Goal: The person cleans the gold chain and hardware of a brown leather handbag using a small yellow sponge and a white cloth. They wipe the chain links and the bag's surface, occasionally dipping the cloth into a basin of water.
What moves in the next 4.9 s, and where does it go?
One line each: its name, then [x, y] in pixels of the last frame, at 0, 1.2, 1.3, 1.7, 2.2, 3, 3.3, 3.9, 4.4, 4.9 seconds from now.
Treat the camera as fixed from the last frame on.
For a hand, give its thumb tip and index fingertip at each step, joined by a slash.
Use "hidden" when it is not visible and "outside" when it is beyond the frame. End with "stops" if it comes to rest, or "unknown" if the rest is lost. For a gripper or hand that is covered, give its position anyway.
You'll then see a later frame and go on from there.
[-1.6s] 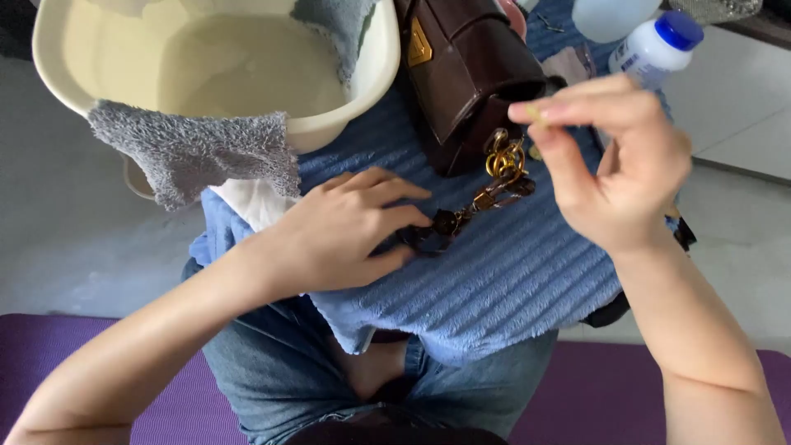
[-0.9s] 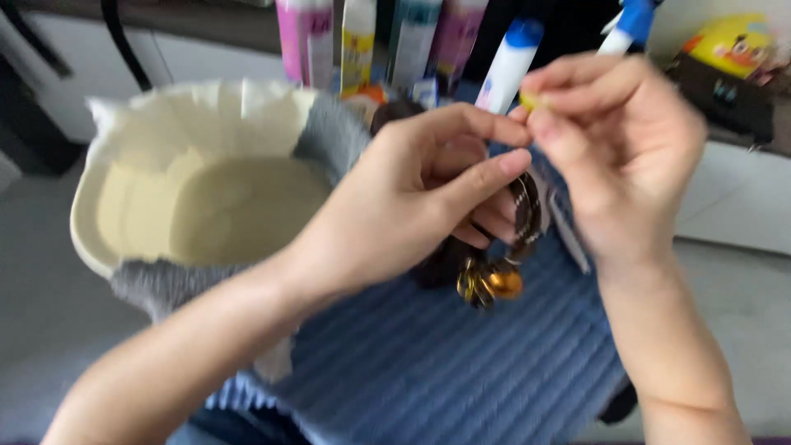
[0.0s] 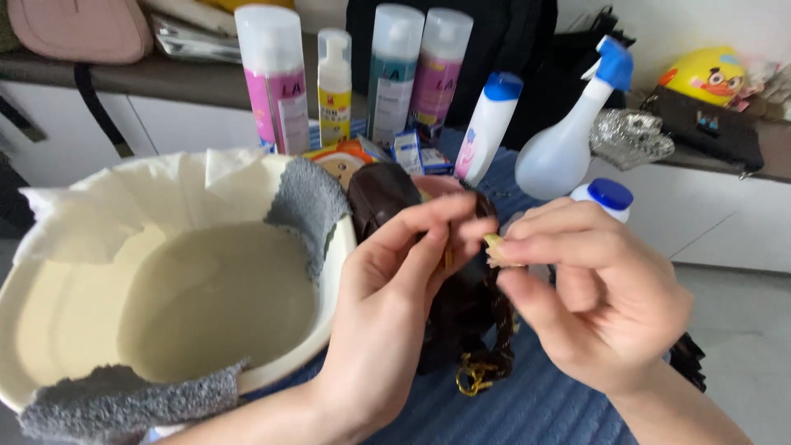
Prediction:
small yellow sponge piece: [494, 250] [460, 265] [461, 266] [465, 264] hidden hidden hidden [517, 276] [538, 286] [490, 310]
brown bag strap with gold chain links: [499, 324] [487, 355] [488, 356] [487, 350] [488, 350] [492, 349] [490, 342] [491, 340] [490, 341] [476, 338]
left hand: [435, 233]/[471, 206] [443, 258]/[462, 206] [445, 262]/[461, 209] [453, 275]/[452, 207] [472, 280]/[474, 218] [461, 264]/[467, 235] [464, 271]/[468, 247] [460, 271]/[470, 254] [478, 286]/[489, 264] [434, 281]/[465, 193]
right hand: [502, 272]/[520, 256] [476, 259]/[473, 263] [476, 257]/[473, 262] [472, 285]/[482, 262] [488, 291]/[480, 272] [475, 271]/[488, 271] [490, 274]/[504, 279] [516, 277]/[541, 274] [534, 297]/[550, 284] [481, 320]/[513, 328]

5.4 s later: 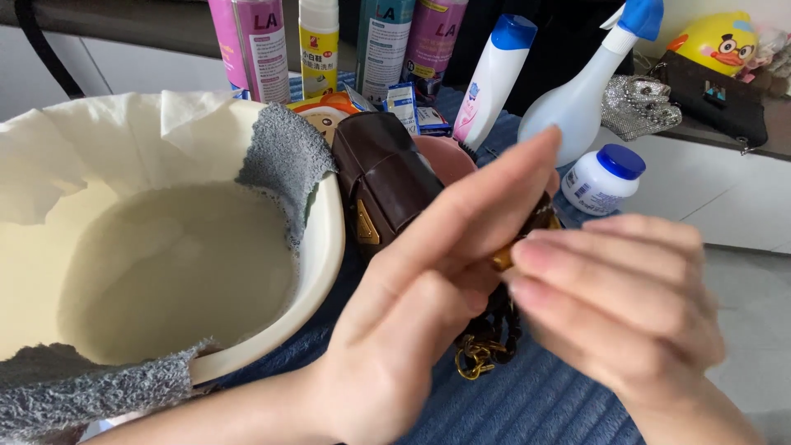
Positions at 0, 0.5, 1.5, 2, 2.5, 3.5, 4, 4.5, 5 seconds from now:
small yellow sponge piece: [542, 257] [569, 239] [554, 188] [548, 194] [541, 203] [519, 215] [523, 214] [523, 226] [546, 236]
left hand: [462, 305]/[542, 150] [522, 256]/[522, 185] [510, 248]/[519, 211] [515, 254]/[521, 220] [512, 250]/[518, 219] [495, 239]/[485, 217] [494, 233]/[496, 196] [483, 232]/[508, 191] [492, 246]/[515, 194]
right hand: [506, 270]/[534, 293] [565, 244]/[601, 247] [544, 196]/[569, 205] [544, 206]/[564, 222] [534, 222]/[549, 227] [524, 230]/[536, 238] [524, 235]/[539, 245] [526, 238]/[544, 252] [568, 251]/[588, 236]

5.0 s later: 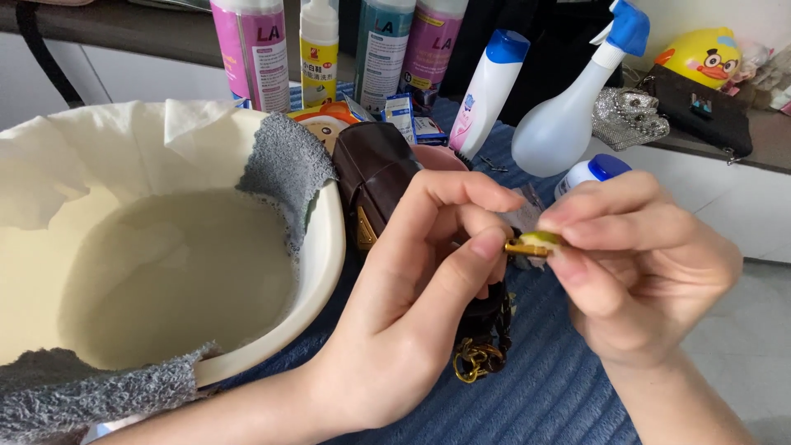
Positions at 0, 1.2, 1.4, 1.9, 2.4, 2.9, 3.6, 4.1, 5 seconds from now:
small yellow sponge piece: [540, 240] hidden hidden hidden hidden [506, 321] [506, 321] [506, 321] [487, 370]
brown leather handbag: [389, 194] [400, 208] [414, 233] [533, 276] [518, 321] [446, 295] [404, 269] [424, 273] [424, 273]
brown bag strap with gold chain links: [499, 316] hidden hidden [662, 355] [655, 293] [329, 386] [384, 399] [386, 429] [388, 410]
left hand: [487, 249]/[509, 200] [585, 341]/[561, 313] [534, 436]/[553, 416] outside [383, 421]/[373, 424] outside outside outside outside/[448, 424]
right hand: [561, 255]/[579, 240] [435, 378]/[476, 225] [443, 311]/[465, 235] [640, 321]/[627, 259] [631, 327]/[583, 246] [558, 235]/[463, 194] [433, 178]/[361, 178] [515, 139]/[473, 92] [516, 405]/[519, 390]

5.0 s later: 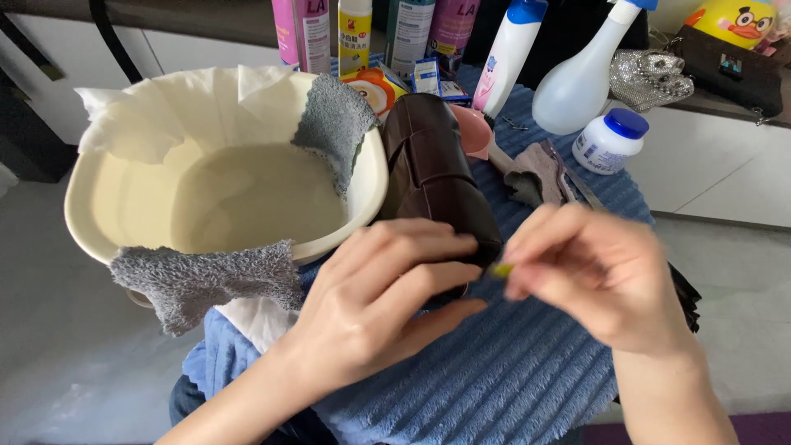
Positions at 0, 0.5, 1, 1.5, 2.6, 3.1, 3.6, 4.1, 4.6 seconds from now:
small yellow sponge piece: [501, 269] [500, 243] [505, 262] [526, 258] hidden hidden [504, 290] [511, 287] hidden
brown bag strap with gold chain links: [422, 282] [421, 284] [452, 277] [463, 271] [459, 284] [462, 286] [466, 280] [467, 281] [453, 266]
left hand: [475, 302]/[469, 269] [436, 305]/[402, 267] [474, 289]/[455, 265] [469, 285]/[467, 269] [459, 286]/[469, 272] [456, 289]/[469, 274] [457, 282]/[465, 273] [459, 287]/[468, 275] [462, 278]/[465, 262]
right hand: [523, 279]/[524, 262] [507, 256]/[512, 239] [504, 274]/[532, 270] [522, 273]/[531, 252] [476, 283]/[491, 281] [483, 283]/[499, 286] [494, 299]/[521, 287] [503, 290]/[525, 284] [474, 286]/[480, 285]

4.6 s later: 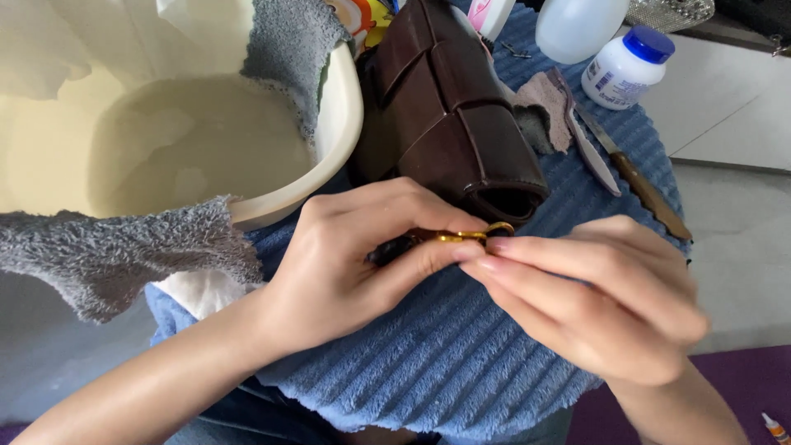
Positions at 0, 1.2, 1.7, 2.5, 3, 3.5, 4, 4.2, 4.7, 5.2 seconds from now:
small yellow sponge piece: hidden [486, 249] [478, 246] [465, 243] hidden hidden hidden hidden hidden hidden
brown bag strap with gold chain links: [455, 236] [446, 247] [447, 242] [450, 245] [463, 247] [462, 246] [478, 254] [480, 254] [488, 260] [492, 247]
left hand: [467, 251]/[471, 230] [453, 283]/[463, 244] [434, 253]/[449, 228] [436, 257]/[444, 246] [449, 274]/[450, 259] [452, 282]/[450, 277] [447, 287]/[448, 286] [450, 291]/[449, 287] [459, 268]/[465, 258] [457, 247]/[459, 224]
right hand: [478, 258]/[488, 258] [476, 250]/[492, 236] [477, 239]/[483, 242] [475, 265]/[480, 243] [507, 250]/[501, 262] [508, 256]/[523, 261] [515, 290]/[526, 275] [512, 285]/[530, 287] [513, 276]/[527, 283] [518, 268]/[523, 255]

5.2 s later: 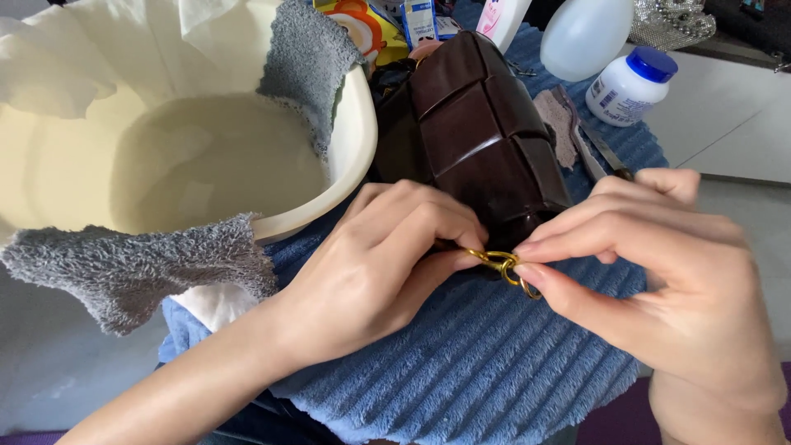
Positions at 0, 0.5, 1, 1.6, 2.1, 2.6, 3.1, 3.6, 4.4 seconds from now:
small yellow sponge piece: hidden [477, 254] [493, 248] [474, 261] [458, 272] [458, 263] [469, 266] [466, 270] [501, 255]
brown bag strap with gold chain links: [504, 265] [472, 257] [473, 253] [469, 245] [472, 247] [471, 247] [487, 255] [487, 255] [482, 264]
left hand: [470, 264]/[472, 243] [457, 258]/[457, 243] [451, 249]/[451, 234] [453, 248]/[450, 234] [452, 244]/[449, 238] [453, 246]/[449, 240] [457, 254]/[454, 247] [458, 253]/[457, 249] [462, 258]/[459, 252]
right hand: [529, 284]/[535, 272] [486, 277]/[487, 257] [506, 267]/[508, 271] [487, 265]/[473, 257] [491, 297]/[472, 279] [480, 271]/[470, 257] [490, 281]/[479, 274] [495, 283]/[479, 280] [495, 252]/[518, 265]

